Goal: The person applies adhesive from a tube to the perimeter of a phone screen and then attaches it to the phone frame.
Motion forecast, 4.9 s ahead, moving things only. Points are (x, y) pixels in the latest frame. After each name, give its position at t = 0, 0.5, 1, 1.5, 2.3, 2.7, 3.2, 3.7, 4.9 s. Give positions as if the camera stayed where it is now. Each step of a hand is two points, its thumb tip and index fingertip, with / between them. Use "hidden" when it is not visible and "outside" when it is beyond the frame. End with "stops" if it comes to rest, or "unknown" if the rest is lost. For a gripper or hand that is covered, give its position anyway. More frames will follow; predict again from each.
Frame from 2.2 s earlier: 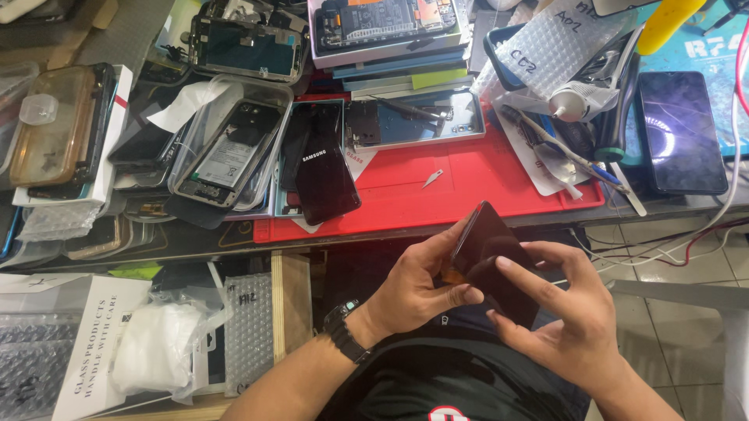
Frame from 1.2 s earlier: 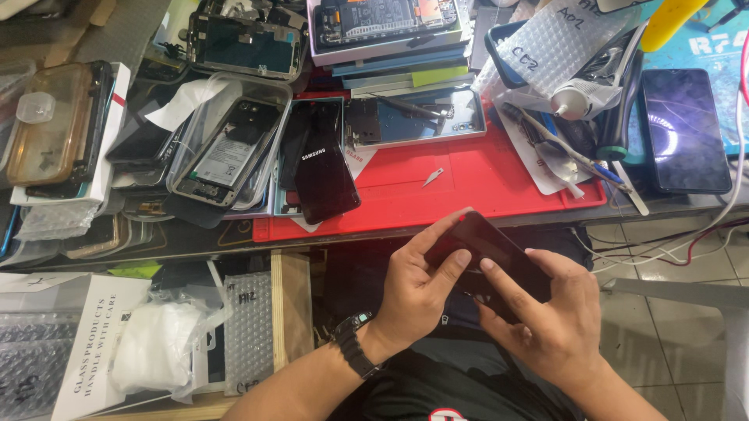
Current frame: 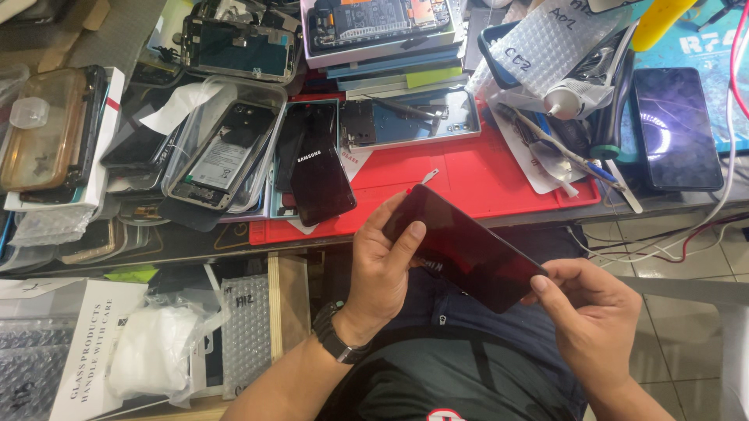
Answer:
black smartphone with exposed back: (465, 247) (470, 267) (484, 266) (490, 249) (501, 239) (499, 237) (494, 241) (499, 242) (519, 241)
left hand: (418, 225)/(419, 192) (431, 236)/(434, 202) (458, 253)/(437, 190) (493, 315)/(526, 295) (505, 320)/(526, 285) (508, 326)/(525, 296) (499, 335)/(514, 322) (495, 338)/(490, 335) (502, 339)/(499, 323)
right hand: (537, 279)/(538, 273) (564, 286)/(511, 249) (542, 287)/(485, 242) (551, 277)/(502, 233) (560, 264)/(514, 245) (559, 268)/(515, 225) (548, 277)/(514, 222) (552, 281)/(517, 223) (547, 299)/(540, 224)

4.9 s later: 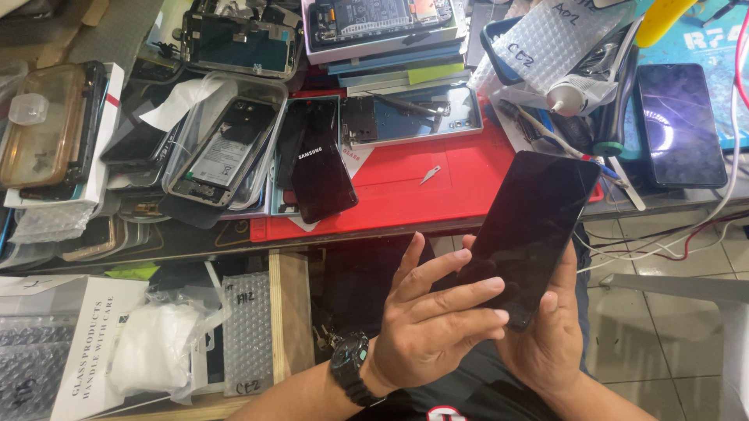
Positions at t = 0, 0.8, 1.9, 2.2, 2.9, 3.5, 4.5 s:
black smartphone with exposed back: (524, 237) (531, 240) (461, 240) (471, 252) (498, 299) (524, 276) (524, 274)
left hand: (505, 337)/(502, 320) (481, 339)/(485, 309) (439, 258)/(455, 223) (446, 268)/(463, 225) (459, 290)/(475, 236) (505, 356)/(502, 322) (486, 328)/(483, 319)
right hand: (552, 297)/(546, 221) (524, 310)/(556, 235) (539, 270)/(517, 246) (525, 271)/(480, 254) (532, 326)/(482, 274) (547, 307)/(504, 244) (543, 303)/(506, 246)

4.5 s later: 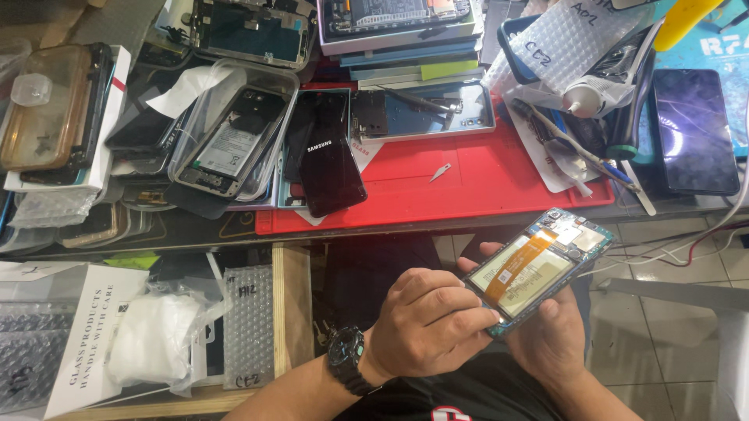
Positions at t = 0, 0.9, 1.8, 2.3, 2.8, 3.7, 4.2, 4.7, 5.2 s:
left hand: (494, 326)/(493, 317) (484, 319)/(488, 312) (480, 319)/(485, 310) (480, 319)/(484, 305) (486, 321)/(486, 310) (482, 318)/(485, 314) (480, 320)/(480, 310) (482, 319)/(481, 309) (499, 335)/(493, 309)
right hand: (553, 301)/(513, 243) (547, 304)/(529, 243) (546, 307)/(529, 248) (546, 309)/(527, 251) (546, 309)/(526, 251) (542, 309)/(528, 252) (546, 304)/(522, 252) (543, 299)/(519, 248) (551, 300)/(514, 251)

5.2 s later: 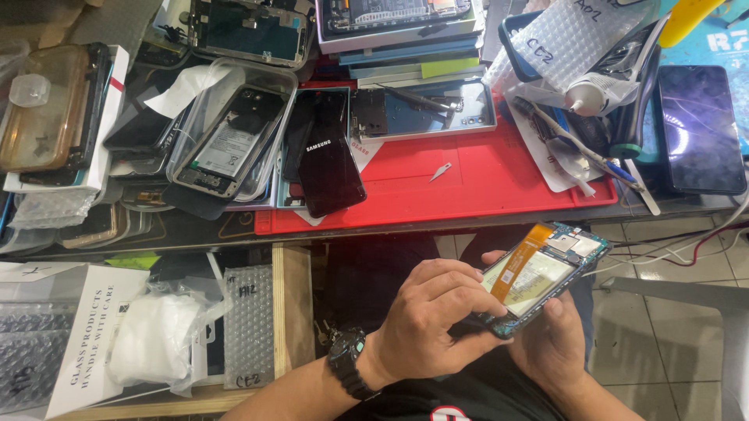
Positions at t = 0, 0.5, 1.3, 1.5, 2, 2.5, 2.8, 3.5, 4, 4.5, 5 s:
black smartphone with exposed back: (534, 277) (532, 283) (537, 281) (542, 284) (541, 292) (544, 282) (520, 287) (531, 285) (532, 284) (539, 284) (541, 285)
left hand: (501, 336)/(495, 311) (511, 347)/(505, 330) (483, 338)/(446, 333) (464, 351)/(434, 329) (462, 357)/(426, 334) (507, 370)/(467, 336) (514, 344)/(507, 317) (494, 334)/(491, 325) (491, 330)/(485, 320) (486, 327)/(484, 320) (482, 324)/(482, 319)
right hand: (555, 301)/(517, 251) (563, 295)/(512, 259) (575, 291)/(525, 256) (577, 296)/(525, 253) (577, 309)/(524, 256) (577, 305)/(519, 246) (544, 308)/(487, 262) (547, 307)/(511, 257) (541, 306)/(522, 256) (543, 314)/(532, 259) (542, 318)/(536, 257)

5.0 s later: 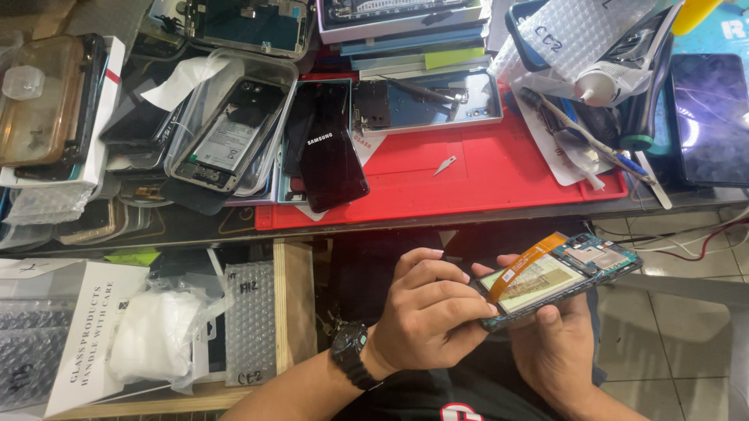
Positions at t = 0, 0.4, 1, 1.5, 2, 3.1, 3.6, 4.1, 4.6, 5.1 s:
black smartphone with exposed back: (550, 278) (548, 278) (558, 278) (558, 281) (512, 266) (472, 291) (470, 295) (467, 296) (469, 295) (476, 294)
left hand: (488, 318)/(489, 313) (487, 319)/(488, 314) (484, 313)/(488, 310) (501, 337)/(496, 310) (496, 330)/(459, 262) (472, 282)/(464, 245) (468, 287)/(462, 257) (468, 287)/(459, 262) (471, 288)/(457, 255) (469, 285)/(469, 267)
right hand: (551, 312)/(544, 249) (550, 311)/(541, 250) (547, 308)/(542, 251) (566, 313)/(538, 250) (531, 313)/(516, 250) (481, 336)/(483, 290) (479, 338)/(478, 296) (478, 339)/(478, 296) (479, 332)/(484, 290) (482, 328)/(492, 287)

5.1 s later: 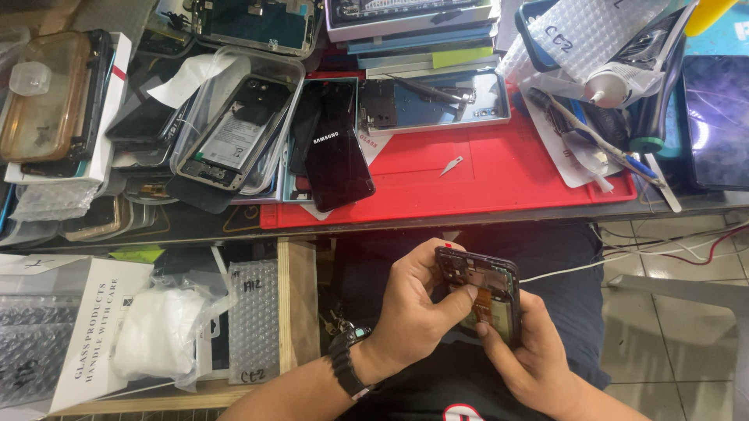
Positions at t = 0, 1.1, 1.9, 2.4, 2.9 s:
black smartphone with exposed back: (480, 297) (491, 301) (497, 319) (489, 311) (497, 310)
left hand: (473, 288)/(473, 270) (473, 300)/(471, 261) (477, 294)/(476, 275) (476, 288)/(474, 272) (468, 267)/(480, 263)
right hand: (484, 332)/(495, 291) (511, 339)/(502, 294) (514, 346)/(496, 295) (516, 347)/(495, 283) (517, 340)/(497, 285)

